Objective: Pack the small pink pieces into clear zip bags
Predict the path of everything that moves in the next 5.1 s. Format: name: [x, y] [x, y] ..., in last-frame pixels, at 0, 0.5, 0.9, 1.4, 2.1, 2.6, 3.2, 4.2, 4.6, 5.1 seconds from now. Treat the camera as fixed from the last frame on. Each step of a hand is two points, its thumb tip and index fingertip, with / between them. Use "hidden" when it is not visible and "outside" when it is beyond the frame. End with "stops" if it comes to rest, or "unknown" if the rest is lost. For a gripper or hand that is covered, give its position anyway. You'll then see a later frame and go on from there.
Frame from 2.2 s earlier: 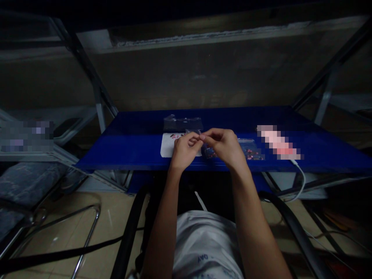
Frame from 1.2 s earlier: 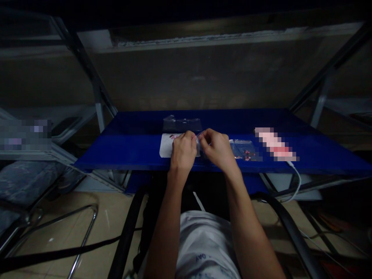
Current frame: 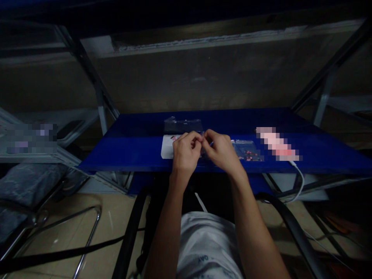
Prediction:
clear zip bag: [202, 140] [201, 141] [197, 138] [193, 142] [175, 134] [175, 135] [176, 136] [179, 129] [186, 127] [185, 123]
left hand: [197, 141]/[204, 142] [193, 141]/[202, 138] [192, 139]/[195, 135] [185, 143]/[189, 135] [164, 136]/[164, 130] [169, 141]/[172, 137] [168, 142]/[172, 140] [170, 135]/[170, 130] [184, 134]/[184, 131] [181, 122]/[178, 114]
right hand: [201, 139]/[202, 144] [202, 136]/[204, 144] [208, 131]/[208, 132] [198, 143]/[200, 139] [185, 129]/[181, 131] [182, 131]/[179, 136] [179, 137]/[178, 134] [186, 134]/[185, 133] [189, 133]/[190, 133] [191, 128]/[192, 125]

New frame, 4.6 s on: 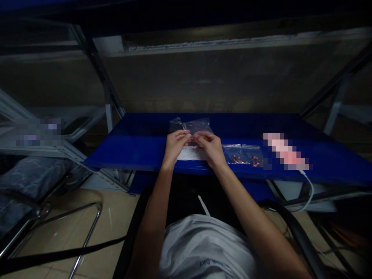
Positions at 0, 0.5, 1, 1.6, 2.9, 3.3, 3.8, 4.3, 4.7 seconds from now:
clear zip bag: [195, 129] [192, 125] [187, 125] [185, 126] [190, 126] stops
clear zip bag: [218, 155] [218, 155] [218, 155] [218, 155] [226, 150] [221, 135] [202, 144] [205, 148] [202, 144]
left hand: [191, 135]/[191, 132] [188, 123]/[185, 115] [177, 122]/[174, 118] [173, 127]/[175, 121] [223, 153]/[223, 155] [221, 144]/[217, 134] [184, 133]/[195, 130] [203, 140]/[204, 142] [204, 139]/[202, 139]
right hand: [196, 135]/[197, 134] [198, 130]/[199, 126] unknown

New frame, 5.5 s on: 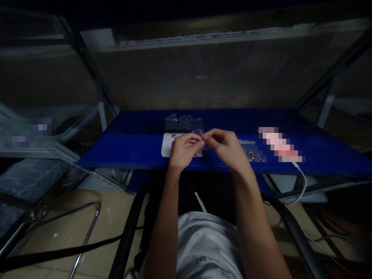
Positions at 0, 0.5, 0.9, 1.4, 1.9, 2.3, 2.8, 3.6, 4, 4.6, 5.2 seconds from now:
clear zip bag: [199, 143] [202, 139] [202, 138] [201, 135] [195, 137] [197, 141] [196, 138] [191, 143] [189, 140] [190, 135] [194, 128]
left hand: [208, 142]/[203, 142] [199, 138]/[199, 141] [198, 140]/[199, 143] [199, 137]/[199, 139] [188, 137]/[190, 138] [190, 138]/[199, 137] [189, 138]/[192, 132] [187, 146]/[188, 137] [179, 142]/[179, 135] [184, 140]/[187, 135] [144, 136]/[147, 132]
right hand: [202, 137]/[201, 141] [204, 136]/[201, 140] [206, 140]/[202, 143] [198, 133]/[201, 138] [200, 135]/[199, 139] [197, 135]/[198, 144] [212, 131]/[211, 135] [198, 141]/[201, 140] [195, 139]/[200, 138] [199, 129]/[195, 133] [202, 126]/[198, 128]

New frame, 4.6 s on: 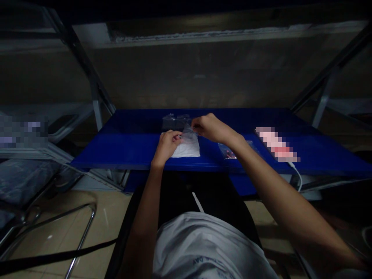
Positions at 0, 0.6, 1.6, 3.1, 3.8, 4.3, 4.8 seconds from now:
clear zip bag: [187, 135] [190, 128] [189, 131] [190, 130] [189, 128] [195, 130] [196, 129]
left hand: [181, 140]/[184, 134] [140, 136]/[143, 131] [178, 142]/[185, 138] [181, 135]/[183, 135] [180, 134]/[184, 131] [192, 135]/[192, 130] [195, 120]/[195, 116]
right hand: [196, 129]/[192, 132] [199, 126]/[195, 127] [196, 127]/[193, 130] [196, 137]/[196, 125] [194, 136]/[192, 134] [196, 138]/[203, 133] [203, 135]/[203, 128]

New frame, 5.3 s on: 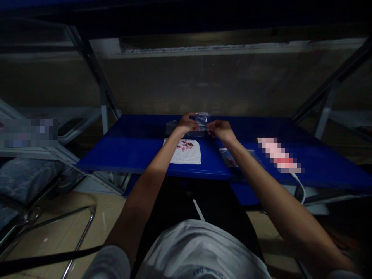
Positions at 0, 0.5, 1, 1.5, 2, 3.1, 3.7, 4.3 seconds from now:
clear zip bag: [201, 122] [198, 128] [200, 129] [194, 128] stops
clear zip bag: [228, 158] [228, 158] [228, 158] [235, 156] [240, 155] [197, 143] [198, 148] [198, 148]
left hand: [198, 125]/[198, 117] [191, 127]/[194, 126] [197, 130]/[201, 129] [226, 152]/[226, 149] [232, 149]/[229, 147] [199, 138]/[198, 139] [200, 146]/[200, 147] [197, 146]/[198, 148]
right hand: [207, 126]/[207, 127] [204, 130]/[205, 126] [210, 129]/[208, 128] [241, 148]/[240, 149] [236, 146]/[236, 147] [200, 143]/[200, 144] stops

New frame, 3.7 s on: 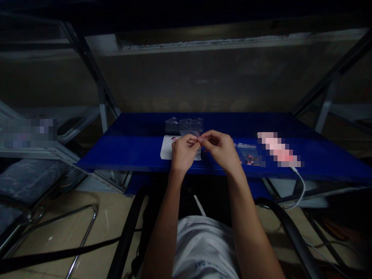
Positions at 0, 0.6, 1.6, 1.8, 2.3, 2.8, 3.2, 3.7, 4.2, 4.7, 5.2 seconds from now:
clear zip bag: [198, 143] [197, 143] [201, 142] [199, 141] [191, 142] [191, 145] [193, 133] [192, 140] [192, 141] [193, 141] [194, 136]
left hand: [200, 142]/[200, 143] [197, 142]/[198, 145] [193, 141]/[203, 141] [195, 140]/[201, 137] [186, 140]/[188, 136] [185, 145]/[185, 140] [174, 140]/[176, 136] [185, 147]/[187, 144] [185, 145]/[189, 146] [183, 145]/[186, 145] [182, 145]/[185, 142]
right hand: [197, 138]/[198, 141] [200, 137]/[199, 141] [202, 137]/[203, 142] [199, 137]/[200, 141] [198, 139]/[196, 139] [197, 142]/[199, 142] [200, 130]/[203, 133] [198, 134]/[195, 139] [195, 138]/[192, 134] [201, 147]/[199, 145] [199, 142]/[199, 143]

